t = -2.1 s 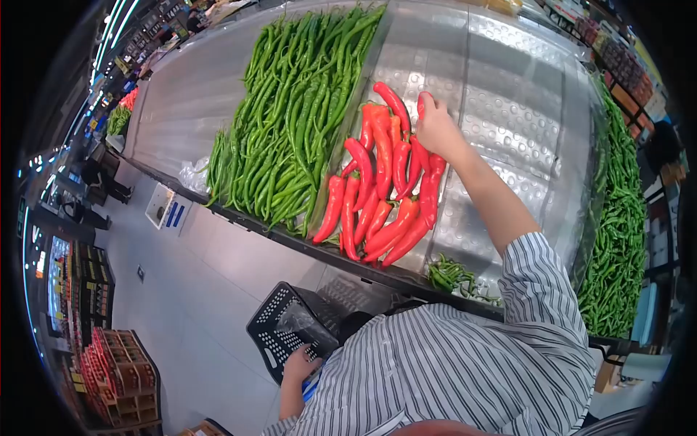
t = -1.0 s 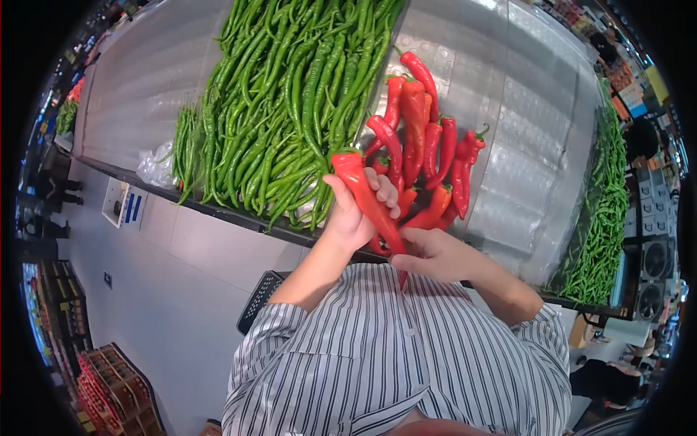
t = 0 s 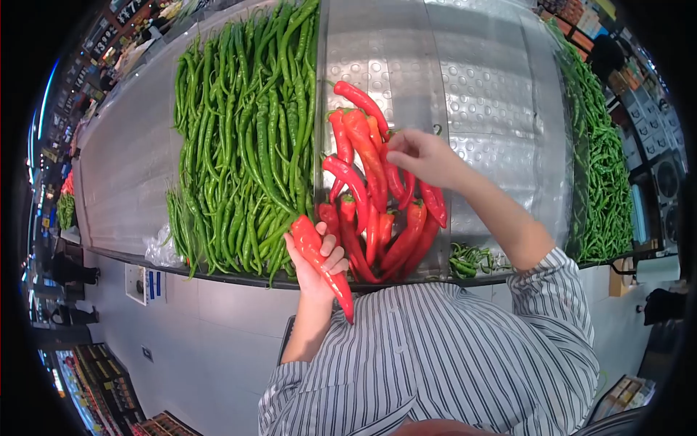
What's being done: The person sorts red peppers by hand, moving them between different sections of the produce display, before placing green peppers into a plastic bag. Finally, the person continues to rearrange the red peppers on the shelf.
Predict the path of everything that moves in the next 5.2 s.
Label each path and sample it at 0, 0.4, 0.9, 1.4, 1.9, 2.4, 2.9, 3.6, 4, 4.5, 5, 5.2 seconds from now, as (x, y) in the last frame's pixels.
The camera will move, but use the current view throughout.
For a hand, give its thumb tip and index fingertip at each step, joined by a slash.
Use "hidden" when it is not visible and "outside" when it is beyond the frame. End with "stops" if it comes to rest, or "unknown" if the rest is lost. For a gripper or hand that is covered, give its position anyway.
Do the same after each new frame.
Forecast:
glossy red pepper: (322, 262) (321, 271) (312, 260) (342, 254) (309, 256) (312, 256) (341, 249) (382, 86) (389, 88) (381, 89) stops
large orange-red pepper: (366, 153) (359, 139) (389, 142) (364, 236) (320, 234) (325, 234) (357, 230) (405, 78) (405, 80) (406, 97) stops
curved red pepper: (363, 101) (363, 101) (363, 101) (363, 101) (354, 95) (385, 110) (378, 212) (424, 74) (425, 80) (427, 103) stops
left hand: (284, 235)/(321, 227) (300, 256)/(322, 239) (307, 247)/(318, 234) (334, 246)/(364, 211) (292, 257)/(310, 204) (302, 254)/(322, 204) (340, 239)/(358, 205) (403, 67)/(410, 65) (410, 65)/(409, 64) (405, 59)/(397, 66) (386, 71)/(372, 65) (379, 149)/(374, 142)
right hand: (391, 157)/(394, 150) (353, 145)/(365, 105) (386, 111)/(408, 78) (357, 206)/(365, 164) (347, 103)/(360, 86) (374, 102)/(379, 91) (386, 225)/(392, 199) (455, 254)/(459, 221) (450, 251)/(445, 226) (450, 258)/(446, 238) (449, 255)/(446, 235) (442, 262)/(438, 241)

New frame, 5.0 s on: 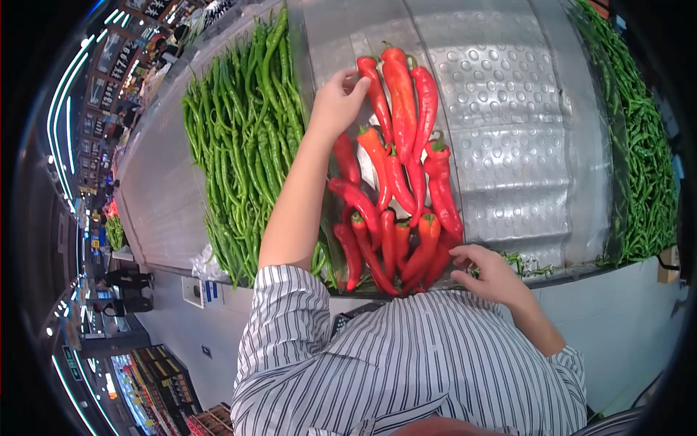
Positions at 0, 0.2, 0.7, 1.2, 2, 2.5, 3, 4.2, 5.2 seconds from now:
short orange-red pepper: hidden hidden (394, 248) (390, 272) (409, 254) (360, 264) (362, 260) (298, 275) (267, 296)
curved crimson pepper: (359, 204) (359, 204) (359, 204) (359, 204) (353, 195) (402, 183) (381, 251) (319, 269) (293, 309)
long red pepper: (370, 257) (370, 257) (370, 257) (370, 257) hidden hidden hidden (357, 245) (288, 322)
left hand: (367, 80)/(355, 74) (367, 175)/(364, 165) (386, 269)/(356, 247) (406, 302)/(378, 253) (416, 262)/(422, 258) (367, 294)/(384, 259) (378, 285)/(395, 258) (331, 281)/(327, 263) (286, 343)/(290, 291)
right hand: (457, 277)/(456, 253) (449, 284)/(446, 261) (420, 282)/(397, 270) (402, 285)/(390, 274) (354, 211)/(364, 186) (404, 201)/(404, 167) (390, 242)/(398, 218) (369, 254)/(369, 220) (374, 282)/(369, 280)

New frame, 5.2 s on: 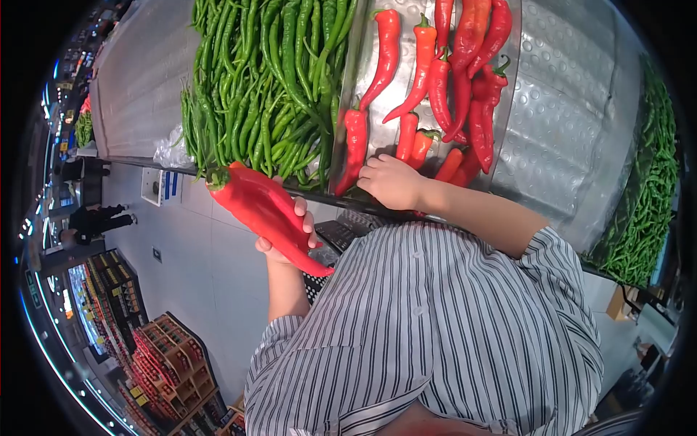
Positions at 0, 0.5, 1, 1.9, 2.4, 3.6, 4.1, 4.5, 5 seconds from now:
curved crimson pepper: (278, 201) (290, 194) (302, 188) (311, 189) (332, 189) (335, 168) (344, 167) (336, 183) (346, 176)
long red pepper: (265, 218) (279, 219) (280, 207) (286, 202) (308, 196) (315, 177) (323, 179) (313, 193) (322, 182)
left hand: (260, 246)/(278, 176) (273, 244)/(292, 178) (283, 227)/(303, 170) (280, 222)/(307, 168) (303, 215)/(329, 164) (307, 195)/(336, 148) (309, 197)/(354, 160) (303, 208)/(335, 161) (313, 198)/(351, 157)
right hand: (375, 191)/(368, 187) (359, 200)/(358, 195) (357, 199)/(359, 198) (508, 227)/(511, 216) (413, 208)/(409, 207) (403, 201)/(397, 197) (383, 196)/(387, 195) (384, 193)/(387, 193) (516, 230)/(524, 216)

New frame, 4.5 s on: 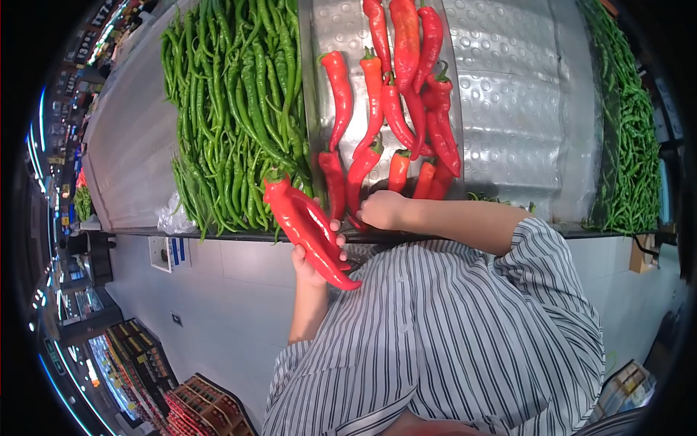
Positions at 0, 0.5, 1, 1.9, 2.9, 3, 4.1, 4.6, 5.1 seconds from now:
curved crimson pepper: (319, 221) (326, 213) (344, 201) (326, 204) (321, 191) (318, 191) (313, 211) (320, 206) (352, 191)
long red pepper: (303, 234) (309, 223) (324, 208) (308, 209) (303, 195) (302, 198) (294, 220) (304, 217) (333, 195)
tiny red chili piece: (360, 221) (360, 221) hidden hidden hidden hidden hidden (449, 206) (476, 192)
left hand: (295, 249)/(315, 202) (302, 238)/(329, 195) (317, 225)/(345, 181) (301, 225)/(328, 185) (293, 208)/(324, 176) (292, 211)/(321, 176) (292, 235)/(308, 190) (298, 229)/(319, 185) (326, 212)/(353, 175)
right hand: (371, 220)/(374, 219) (496, 220)/(499, 205) (438, 230)/(439, 227) (475, 232)/(476, 221) (426, 244)/(424, 233) (433, 241)/(430, 235) (350, 225)/(350, 225) (444, 215)/(449, 209) (480, 185)/(493, 187)

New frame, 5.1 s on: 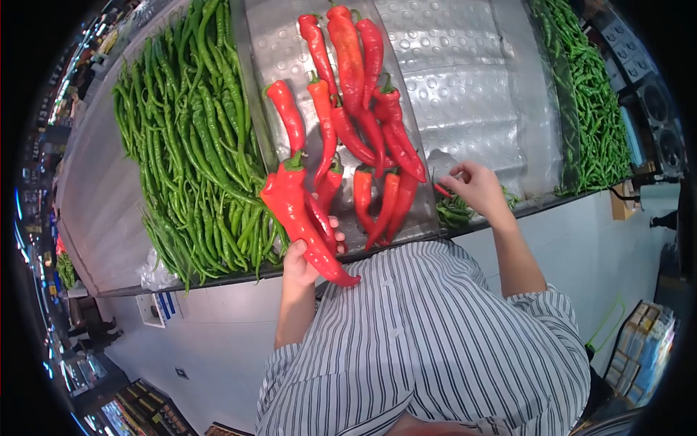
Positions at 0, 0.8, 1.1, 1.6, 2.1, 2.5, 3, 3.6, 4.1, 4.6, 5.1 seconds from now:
short orange-red pepper: hidden (288, 203) (284, 200) (226, 235) (240, 218) (228, 255) (215, 287) (216, 276) (206, 285) (209, 263) (220, 237)
curved crimson pepper: (319, 218) (319, 212) (314, 236) (254, 267) (267, 251) (248, 290) (241, 323) (241, 311) (230, 311) (235, 293) (248, 275)
long red pepper: (302, 226) (366, 171) (331, 206) (275, 241) (291, 230) (268, 280) (256, 309) (260, 298) (249, 296) (257, 279) (269, 258)
wavy red pepper: (290, 117) (290, 117) (290, 117) (288, 118) (319, 215) (278, 268) (262, 295) (267, 283) (265, 283) (275, 267) (286, 249)
small red pepper: (328, 191) (328, 191) (328, 191) (328, 191) (328, 191) (328, 191) (328, 191) (331, 213) (298, 208) (320, 208) (339, 220)
left hand: (298, 244)/(318, 201) (329, 225)/(331, 199) (330, 248)/(331, 205) (265, 288)/(266, 254) (264, 263)/(273, 231) (240, 298)/(249, 279) (237, 333)/(239, 315) (239, 326)/(242, 302) (240, 327)/(239, 298) (240, 310)/(245, 282) (245, 292)/(253, 261)
right hand: (445, 182)/(458, 181) (356, 178)/(341, 161) (336, 219)/(333, 176) (280, 143)/(279, 121) (315, 253)/(305, 212) (321, 216)/(305, 198) (319, 228)/(308, 223) (336, 211)/(328, 208) (316, 217)/(298, 214) (338, 203)/(315, 200) (338, 174)/(320, 169)

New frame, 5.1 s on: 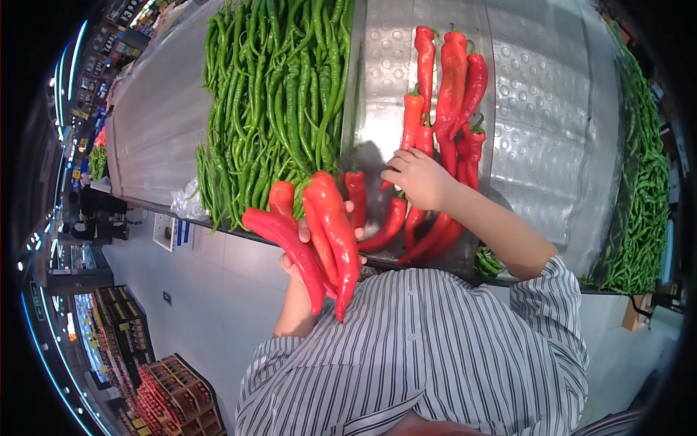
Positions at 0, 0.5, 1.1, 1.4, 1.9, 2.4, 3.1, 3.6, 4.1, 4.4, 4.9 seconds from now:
large orange-red pepper: (451, 83) (451, 83) (451, 83) (451, 83) (451, 83) (451, 83) (451, 83) (451, 83) (427, 122) (425, 110) (372, 123)
short orange-red pepper: (282, 203) (271, 220) (264, 231) (272, 226) (275, 231) (274, 232) (274, 234) (279, 230) (274, 231) (271, 233) (269, 235)
curved crimson pepper: (294, 247) (284, 262) (279, 274) (286, 270) (288, 272) (288, 272) (290, 275) (293, 270) (288, 269) (287, 272) (286, 275)
long red pepper: (320, 240) (308, 253) (301, 264) (309, 261) (310, 263) (311, 263) (312, 265) (317, 262) (314, 263) stops
wavy red pepper: (339, 238) (324, 248) (315, 257) (326, 255) (327, 258) (324, 258) (327, 261) (332, 258) (327, 259) stops
slim orange-red pepper: (411, 125) (393, 147) (375, 200) (375, 200) (381, 201) (378, 191) (378, 210) stops
small red pepper: (390, 226) (390, 226) (390, 226) (390, 226) (390, 226) (397, 202) (396, 222) (396, 214) stops
left hand: (285, 261)/(305, 237) (271, 274)/(289, 249) (270, 290)/(283, 266) (277, 282)/(291, 262) (278, 287)/(294, 264) (278, 286)/(295, 265) (281, 291)/(297, 267) (286, 287)/(302, 264) (279, 289)/(300, 265) (279, 287)/(299, 265) (278, 289)/(294, 264)
right hand: (403, 186)/(390, 176) (391, 197)/(380, 189) (391, 234)/(375, 218) (391, 235)/(374, 221) (377, 237)/(370, 230) (395, 231)/(384, 226) (409, 213)/(394, 194) (420, 189)/(404, 168) (447, 107)/(433, 102) (447, 102)/(427, 94) (380, 101)/(365, 96)

